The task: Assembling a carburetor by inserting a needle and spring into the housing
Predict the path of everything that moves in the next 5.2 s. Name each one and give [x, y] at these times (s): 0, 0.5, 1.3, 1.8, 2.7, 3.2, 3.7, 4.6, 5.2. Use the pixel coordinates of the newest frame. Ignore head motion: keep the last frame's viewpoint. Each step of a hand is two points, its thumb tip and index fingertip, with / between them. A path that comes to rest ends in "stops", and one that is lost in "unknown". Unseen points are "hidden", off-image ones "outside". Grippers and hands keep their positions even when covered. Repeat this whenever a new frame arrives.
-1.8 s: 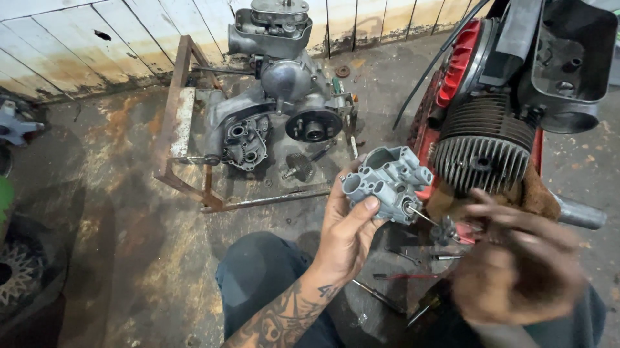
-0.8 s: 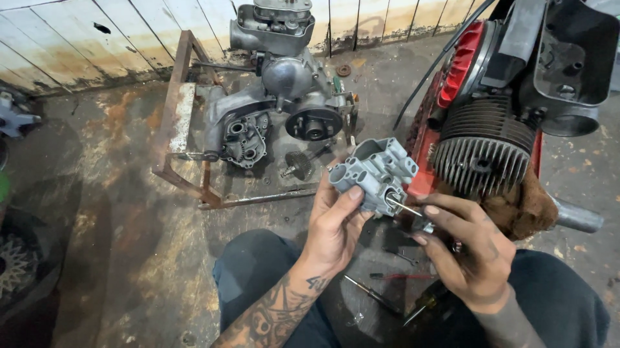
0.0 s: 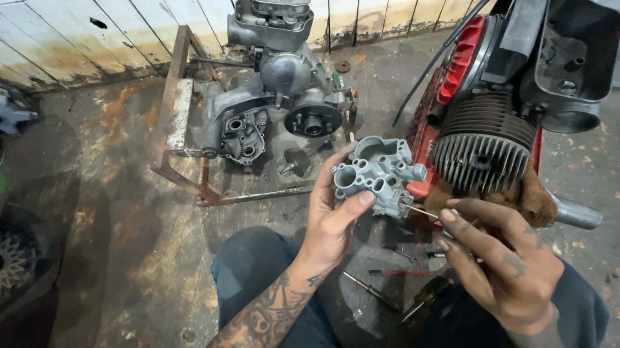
grey metal carburetor body: [379, 177] [384, 179] [394, 185] [396, 186] [407, 200] [378, 270] [436, 277] [454, 249] [458, 246]
needle rod with metal cap: [439, 221] [443, 230] [441, 247] [441, 251] [451, 251] [404, 314] [460, 316] [484, 317] [475, 304]
left hand: [371, 201]/[357, 148] [383, 217]/[345, 162] [394, 233]/[354, 163] [393, 234]/[366, 171] [405, 242]/[379, 176] [368, 293]/[363, 244] [427, 272]/[420, 254] [441, 252]/[439, 223] [434, 237]/[461, 232]
right hand: [445, 241]/[449, 214] [442, 244]/[447, 216] [434, 271]/[436, 232] [431, 279]/[439, 235] [446, 273]/[439, 241] [406, 322]/[401, 304] [467, 322]/[470, 310] [500, 320]/[500, 312] [490, 308]/[489, 301]

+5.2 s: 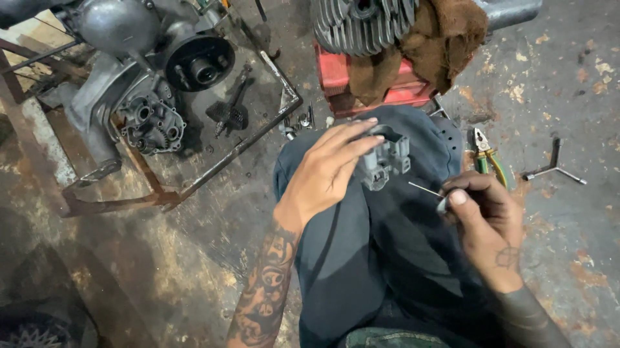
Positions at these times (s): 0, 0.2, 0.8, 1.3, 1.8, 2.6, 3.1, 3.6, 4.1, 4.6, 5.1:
needle rod with metal cap: [439, 200] [419, 201] [395, 191] [396, 190] [394, 190] [399, 197] [402, 202] [419, 208] [396, 211] [378, 200] [376, 197]
wire coil spring: hidden hidden hidden hidden [425, 192] [399, 198] [421, 208] [441, 217] [436, 221] [420, 213] hidden
left hand: [357, 159]/[380, 139] [355, 149]/[382, 135] [359, 151]/[380, 142] [352, 143]/[373, 135] [369, 190]/[372, 121] [358, 182]/[373, 133] [360, 176]/[364, 128] [355, 187]/[362, 137] [359, 188]/[366, 143] [352, 186]/[368, 141] [353, 190]/[369, 142]
right hand: [455, 197]/[452, 189] [431, 197]/[425, 190] [398, 194]/[397, 186] [405, 190]/[399, 186] [393, 192]/[401, 177] [373, 196]/[381, 187] [408, 197]/[403, 188] [417, 232]/[406, 190] [396, 235]/[405, 204] [375, 216]/[388, 190] [375, 206]/[385, 186]

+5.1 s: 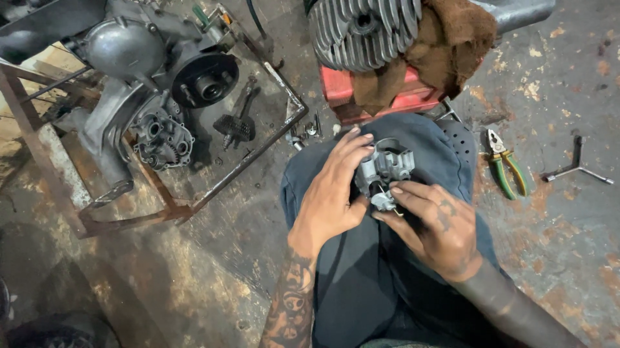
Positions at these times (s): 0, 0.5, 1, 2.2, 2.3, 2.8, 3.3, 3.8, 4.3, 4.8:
needle rod with metal cap: [383, 200] [383, 202] [389, 206] [388, 205] [387, 206] [387, 205] [392, 193] [390, 197] [394, 200] [405, 217]
left hand: [360, 193]/[373, 145] [365, 194]/[375, 144] [360, 197]/[373, 150] [366, 197]/[377, 150] [368, 197]/[378, 150] [366, 197]/[379, 149] [368, 195]/[379, 147] [368, 195]/[380, 147] [368, 197]/[382, 148] [370, 196]/[384, 152]
right hand: [382, 209]/[391, 190] [387, 213]/[392, 192] [391, 222]/[406, 194] [392, 223]/[406, 201] [389, 226]/[404, 202] [387, 217]/[401, 200] [398, 209]/[396, 194] [396, 213]/[394, 201] [406, 221]/[398, 206] [414, 240]/[412, 229]

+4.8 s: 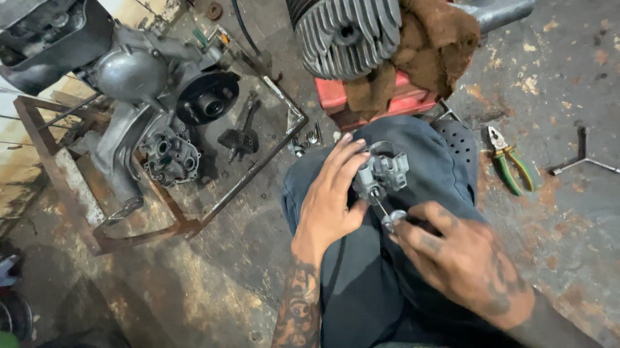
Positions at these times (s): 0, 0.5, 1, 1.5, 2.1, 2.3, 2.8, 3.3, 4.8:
grey metal carburetor body: [381, 171] [381, 166] [376, 164] [372, 164] stops
wire coil spring: hidden hidden hidden hidden [438, 245] [437, 249] [433, 238] [458, 195] [427, 215]
left hand: [360, 198]/[368, 155] [367, 189]/[369, 184] [367, 189]/[373, 185] [356, 195]/[366, 185] stops
right hand: [402, 239]/[398, 228] [406, 244]/[403, 228] [413, 241]/[405, 224] [404, 240]/[399, 223] [406, 242]/[409, 230] [404, 248]/[410, 234] [394, 242]/[408, 207] [466, 204]/[463, 176] [442, 231]/[440, 197]

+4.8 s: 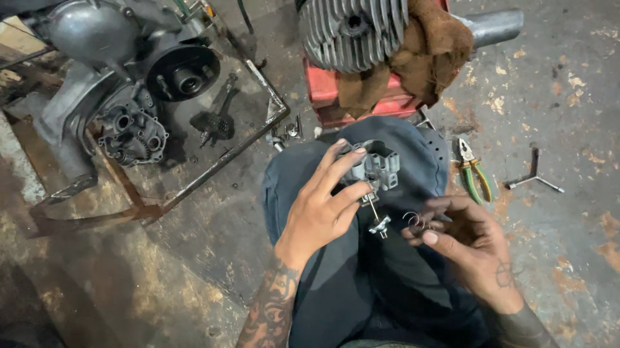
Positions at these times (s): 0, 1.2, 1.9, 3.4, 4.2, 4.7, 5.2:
needle rod with metal cap: [379, 224] [378, 226] [377, 229] [380, 225] [382, 230] [395, 224] [398, 221]
wire coil spring: [417, 222] [393, 201] [378, 194] [382, 184] stops
right hand: [431, 238]/[431, 205] [410, 215]/[410, 199] [394, 209]/[388, 192] [382, 202]/[392, 170] [387, 239]/[377, 215] [386, 241]/[389, 210] [394, 230]/[398, 207]

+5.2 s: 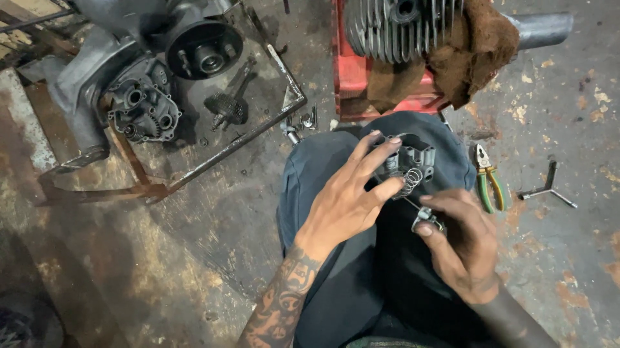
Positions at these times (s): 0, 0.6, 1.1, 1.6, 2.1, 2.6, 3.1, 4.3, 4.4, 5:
needle rod with metal cap: [424, 217] [422, 220] [422, 223] [422, 223] [425, 220] [426, 222] [428, 224] [412, 231] stops
wire coil spring: [410, 180] [411, 179] [413, 180] [413, 181] [414, 181] [411, 185] [417, 185] [423, 192] stops
left hand: [385, 184]/[398, 178] [383, 187]/[397, 179] [382, 190]/[399, 179] [382, 191]/[399, 181] [383, 195]/[401, 182] [390, 193]/[398, 185] [389, 190]/[414, 176] [392, 189]/[420, 185] [394, 191]/[420, 188] [394, 192]/[413, 185]
right hand: [419, 225]/[425, 203] [430, 221]/[420, 204] [412, 240]/[429, 211] [410, 237]/[429, 209] [413, 235]/[440, 179] [414, 234]/[423, 181] [414, 231]/[427, 185] [421, 202]/[424, 194] [422, 200]/[428, 192] [421, 207]/[427, 203]

